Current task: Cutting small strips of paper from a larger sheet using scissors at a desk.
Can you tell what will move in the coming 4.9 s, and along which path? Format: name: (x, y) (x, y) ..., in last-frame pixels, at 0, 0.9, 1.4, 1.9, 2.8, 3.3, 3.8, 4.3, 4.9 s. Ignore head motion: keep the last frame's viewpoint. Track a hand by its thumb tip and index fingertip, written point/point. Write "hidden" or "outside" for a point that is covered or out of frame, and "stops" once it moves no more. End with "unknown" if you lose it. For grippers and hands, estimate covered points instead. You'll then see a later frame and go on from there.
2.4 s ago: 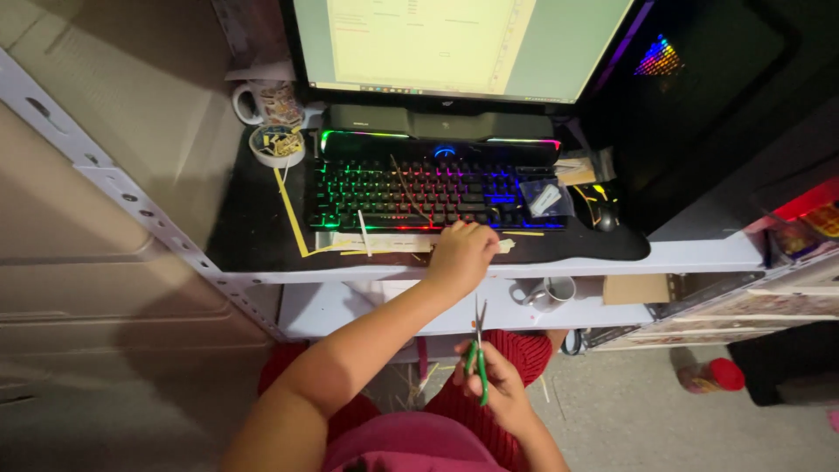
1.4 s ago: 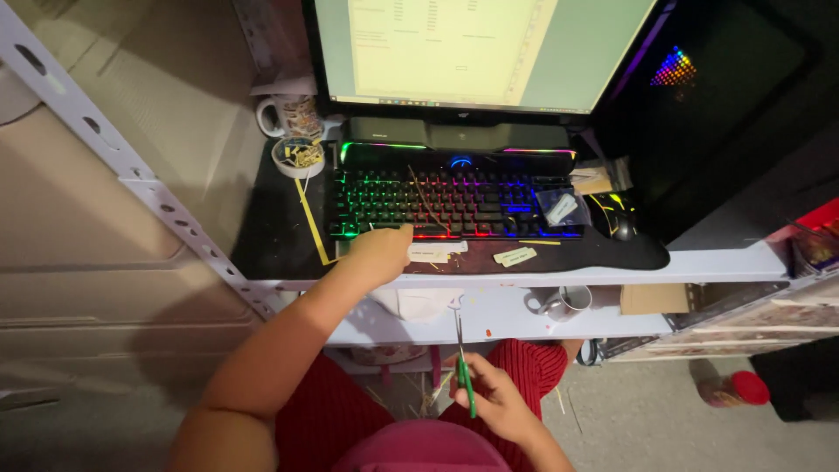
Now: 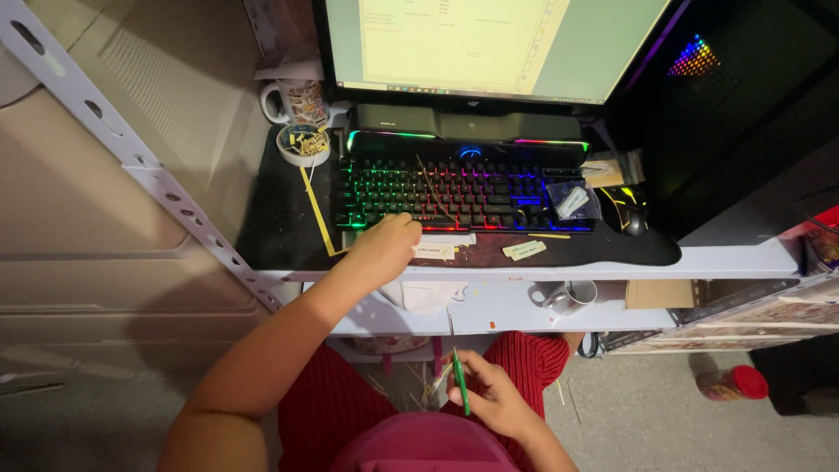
green-handled scissors: (458, 364) (458, 365) (454, 366) (454, 368) (490, 342) (509, 301) (491, 329) (468, 368) (467, 363)
printed white paper strip: (422, 246) (426, 246) (423, 247) (423, 247) (425, 243) (459, 315) (448, 298) (465, 309) (467, 312)
left hand: (406, 247)/(406, 249) (418, 254)/(413, 244) (419, 260)/(417, 247) (398, 250)/(397, 264) (413, 250)/(424, 256) (449, 320)/(459, 322) (439, 307)/(453, 296) (442, 322)/(474, 313) (439, 327)/(477, 315)
right hand: (447, 392)/(442, 365) (448, 393)/(444, 365) (445, 394)/(442, 367) (444, 397)/(441, 369) (468, 362)/(470, 330) (473, 314)/(503, 282) (481, 350)/(464, 317) (471, 405)/(444, 363) (462, 395)/(447, 360)

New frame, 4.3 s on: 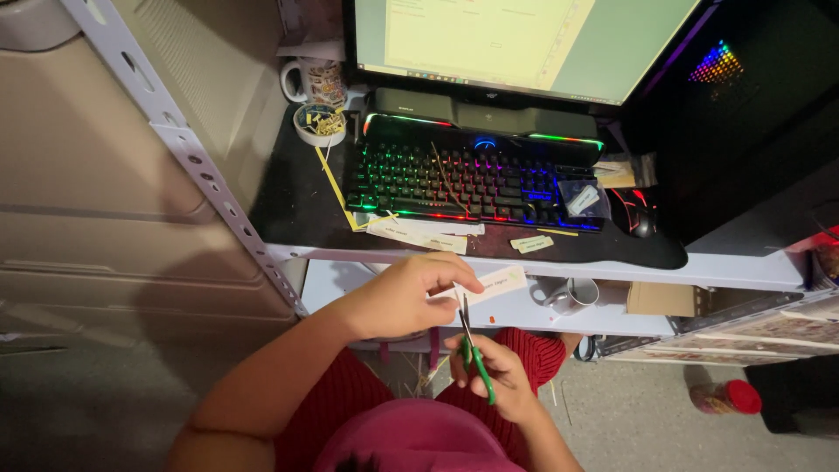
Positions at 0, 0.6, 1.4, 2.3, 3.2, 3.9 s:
green-handled scissors: (472, 349) (471, 345) (461, 345) (513, 309) (470, 330) (460, 340)
printed white paper strip: (475, 288) (477, 291) (425, 226) stops
small printed paper label: hidden hidden (401, 226) (452, 288) (449, 272) (459, 274)
left hand: (450, 301)/(482, 294) (447, 306)/(485, 297) (392, 229)/(417, 228) (450, 288)/(452, 272) (440, 287)/(447, 274) (445, 295)/(452, 279)
right hand: (473, 384)/(448, 343) (464, 375)/(451, 341) (458, 368)/(446, 349) (467, 324)/(500, 273) (466, 374)/(437, 320) (458, 382)/(432, 340)

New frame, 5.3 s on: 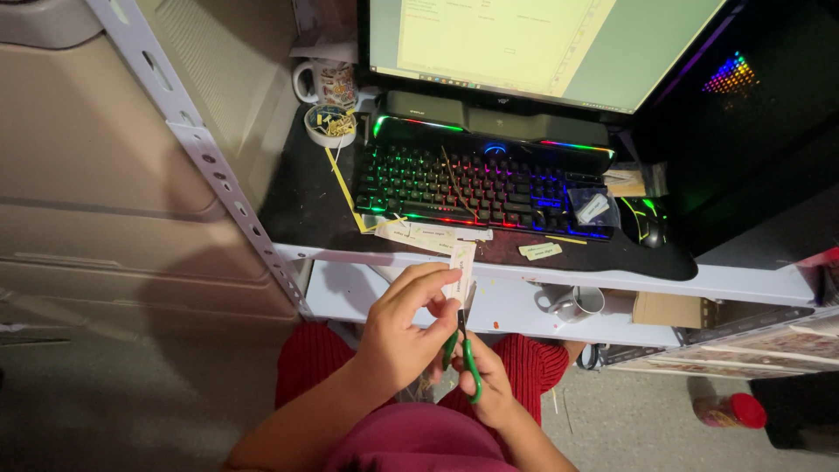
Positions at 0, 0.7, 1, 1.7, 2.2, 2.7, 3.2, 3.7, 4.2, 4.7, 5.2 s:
small printed paper label: (459, 273) (451, 269) (451, 269) (449, 269) (448, 271) (446, 270) (452, 282) (452, 283) (451, 284) (454, 293) (453, 293)
right hand: (466, 379)/(432, 349) (466, 374)/(431, 347) (465, 372)/(431, 343) (458, 373)/(431, 345) (454, 371)/(429, 348) (448, 370)/(428, 349) (453, 370)/(437, 360) (453, 367)/(437, 358) stops

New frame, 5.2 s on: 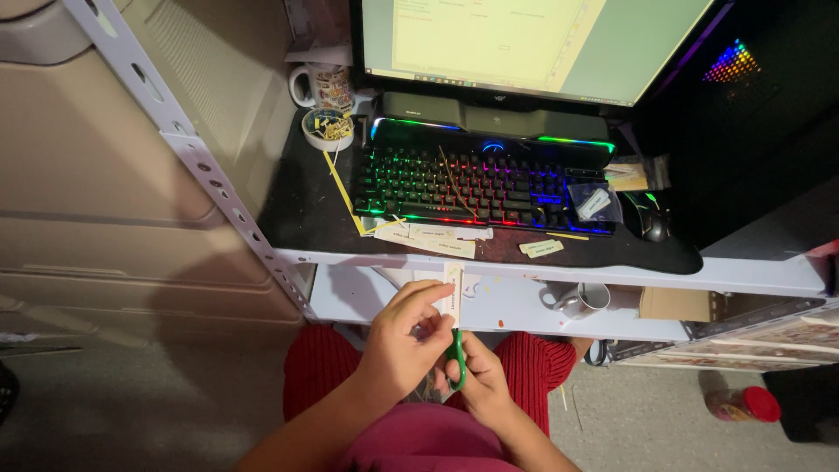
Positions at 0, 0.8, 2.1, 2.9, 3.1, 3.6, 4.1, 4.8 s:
green-handled scissors: (456, 340) (460, 338) (509, 306) (453, 351) (454, 347) (454, 345) stops
small printed paper label: (451, 294) (454, 299) (451, 302) (441, 274) stops
left hand: (443, 317)/(452, 291) (446, 323)/(455, 297) (439, 310)/(431, 269) (434, 295)/(441, 278) (440, 302)/(445, 278) stops
right hand: (450, 364)/(439, 356) (453, 362)/(445, 359) (469, 321)/(500, 284) (453, 385)/(427, 347) (456, 384)/(431, 344) (456, 382)/(433, 342) (454, 378)/(432, 340) (453, 375)/(427, 344)

